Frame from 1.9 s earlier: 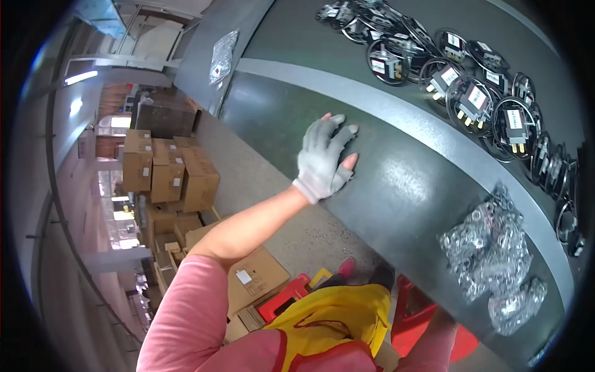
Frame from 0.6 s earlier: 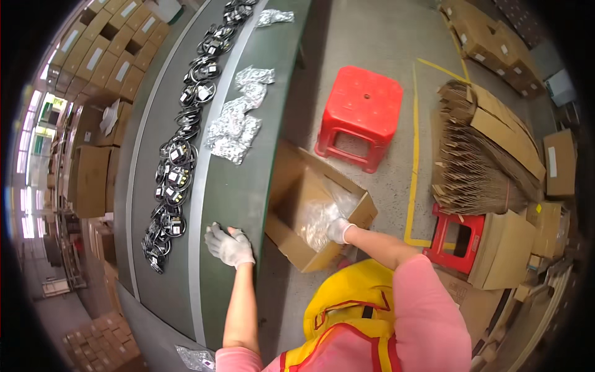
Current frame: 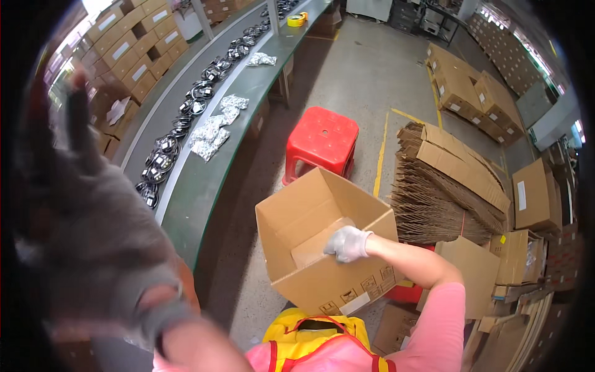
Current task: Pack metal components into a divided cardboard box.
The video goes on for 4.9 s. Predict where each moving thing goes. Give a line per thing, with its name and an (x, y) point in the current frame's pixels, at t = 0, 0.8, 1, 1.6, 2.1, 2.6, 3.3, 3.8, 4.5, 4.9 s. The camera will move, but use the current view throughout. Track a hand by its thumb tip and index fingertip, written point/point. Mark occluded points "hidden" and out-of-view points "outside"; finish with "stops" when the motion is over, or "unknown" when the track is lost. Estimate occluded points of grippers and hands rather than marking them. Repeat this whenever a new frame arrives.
open cardboard box: (327, 242) (384, 210) (366, 182) (305, 88) (310, 89) (318, 117) stops
clear plastic liner bag: (257, 67) (257, 67) (257, 67) (257, 67) (257, 67) (308, 123) (312, 122) (305, 62) (296, 41) (296, 37)
right hand: (338, 256)/(332, 255) (431, 281)/(429, 265) (437, 228)/(438, 197) (315, 134)/(313, 124) (311, 140)/(314, 138) (335, 136)/(341, 133) (337, 130)/(335, 131) (343, 58)/(343, 58) (274, 109)/(279, 85) (364, 61)/(364, 61)

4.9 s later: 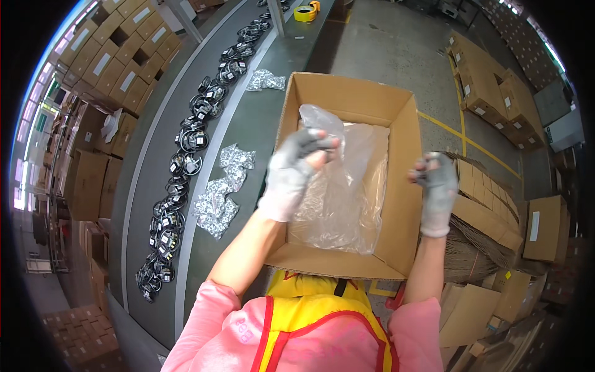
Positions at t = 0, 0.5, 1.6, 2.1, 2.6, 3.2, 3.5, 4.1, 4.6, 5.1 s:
clear plastic liner bag: (337, 177) (379, 200) (353, 141) (338, 167) (341, 153) (346, 141) (336, 173) (342, 192) (344, 174) (344, 174)
left hand: (327, 155)/(326, 134) (388, 170)/(392, 130) (276, 67)/(272, 65) (293, 86)/(283, 87) (336, 147)/(334, 141) (315, 190)/(317, 186) (238, 229)/(242, 214) (254, 272)/(260, 270) (227, 244)/(236, 238) (292, 194)/(294, 182)
right hand: (425, 164)/(423, 152) (429, 172)/(425, 167) (440, 82)/(439, 74) (425, 111)/(427, 102) (346, 172)/(347, 159) (371, 228)/(372, 224) (401, 266)/(405, 251) (417, 300)/(413, 291) (384, 286)/(385, 281) (461, 230)/(460, 233)

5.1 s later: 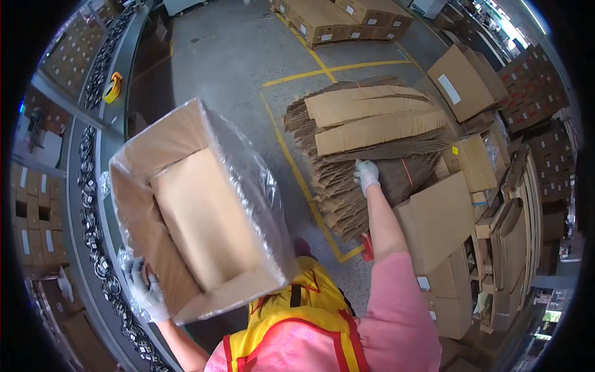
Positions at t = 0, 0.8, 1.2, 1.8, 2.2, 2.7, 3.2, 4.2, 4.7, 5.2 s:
open cardboard box: (200, 214) (200, 214) (200, 214) (200, 214) (200, 214) (200, 214) (200, 214) (200, 214) (165, 212) (175, 227)
cardboard grid divider: (386, 152) (402, 161) (399, 160) (170, 311) (151, 286) (173, 250) (199, 232) (194, 226) (200, 227) (200, 227)
left hand: (145, 271)/(139, 263) (193, 225)/(196, 216) (240, 240)/(235, 216) (189, 273)/(194, 252) (148, 273)/(156, 262) (153, 290)/(148, 281) (168, 302)/(154, 289) (165, 300)/(152, 296) (151, 247)/(124, 239) (151, 256)/(152, 254)
right hand: (355, 160)/(360, 162) (404, 169)/(398, 162) (391, 257)/(399, 236) (263, 363)/(262, 315) (214, 191)/(214, 195) (239, 164)/(246, 164) (241, 195)/(246, 191) (208, 202)/(206, 183) (183, 133)/(182, 117) (187, 107)/(189, 97)

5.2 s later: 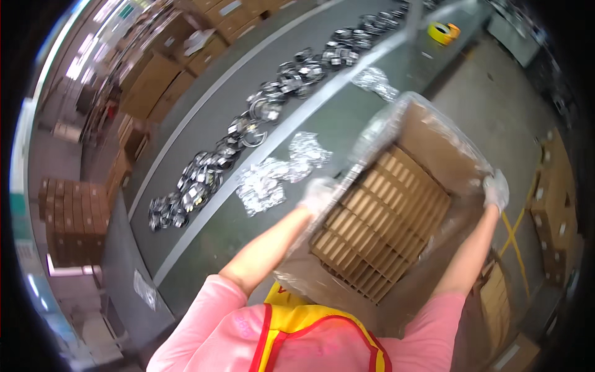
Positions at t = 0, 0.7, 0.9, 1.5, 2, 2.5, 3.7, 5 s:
open cardboard box: (386, 219) (126, 200) stops
left hand: (331, 184)/(332, 183) (238, 236)/(235, 229) (205, 234)/(194, 226) (200, 198)/(177, 189) (199, 188)/(186, 181) (185, 213)/(180, 207) (167, 246)/(160, 242) (171, 237)/(167, 235)
right hand: (491, 177)/(496, 169) (358, 137)/(354, 114) (253, 193)/(232, 181) (205, 181)/(193, 174) (218, 138)/(213, 127) (217, 147)/(210, 139) (176, 190)/(164, 180) (170, 183)/(166, 175)

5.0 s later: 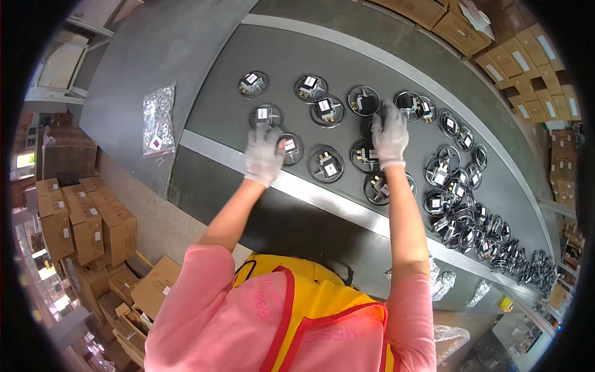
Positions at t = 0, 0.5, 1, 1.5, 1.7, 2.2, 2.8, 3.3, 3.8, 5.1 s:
bunch of coiled black power cords: (325, 165) (325, 165) (325, 165) (325, 165) (331, 163) (354, 152) (343, 170) (346, 174) (345, 155) (284, 148)
bunch of coiled black power cords: (379, 188) (379, 188) (379, 188) (393, 185) (400, 187) (434, 201) (402, 182) (425, 197) (393, 216) (419, 138)
coiled black power cord: (363, 100) (352, 111) stops
left hand: (281, 143)/(279, 133) (280, 146)/(281, 136) (282, 144)/(282, 136) (310, 180)/(316, 170) (314, 180)/(319, 171) (354, 173)/(353, 168) (339, 191)/(341, 182) (334, 190)/(340, 181) (346, 174)/(349, 168) (286, 170)/(283, 164)
right hand: (375, 116)/(383, 104) (374, 112)/(381, 103) (394, 119)/(398, 109) (382, 207)/(389, 197) (385, 208)/(390, 198) (429, 207)/(426, 204) (414, 186)/(409, 187) (410, 204)/(414, 198) (386, 234)/(393, 225) (406, 145)/(410, 141)

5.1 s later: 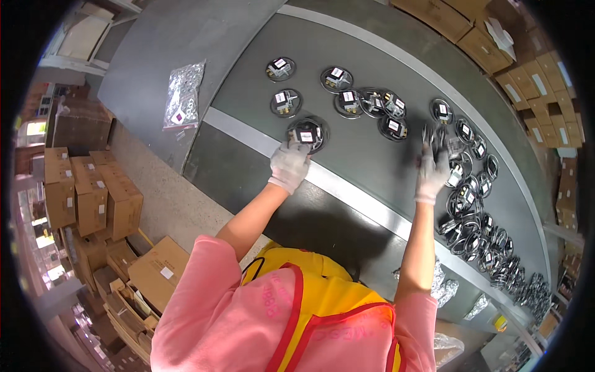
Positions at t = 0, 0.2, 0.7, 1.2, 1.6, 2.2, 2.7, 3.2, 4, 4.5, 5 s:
bunch of coiled black power cords: (307, 134) (299, 126) (288, 99) (238, 64) (280, 60) (408, 218) (389, 367) (418, 326) (422, 319) stops
bunch of coiled black power cords: (437, 139) (402, 98) (418, 89) (380, 92) (431, 123) outside (396, 362) (398, 347) (396, 340) (399, 339) (402, 335)
left hand: (306, 156)/(303, 150) (305, 143)/(303, 142) (300, 116)/(296, 112) (264, 70)/(257, 68) (278, 77)/(279, 66) (388, 228)/(398, 216) (377, 368)/(384, 365) (410, 330)/(414, 326) (427, 314)/(425, 311) (423, 311)/(427, 308) (424, 314)/(433, 312)
right hand: (424, 145)/(428, 141) (391, 118)/(401, 106) (400, 92)/(406, 92) (376, 113)/(377, 104) (436, 133)/(440, 132) outside (397, 362)/(395, 363) (403, 347)/(399, 347) (391, 348)/(393, 348) stops

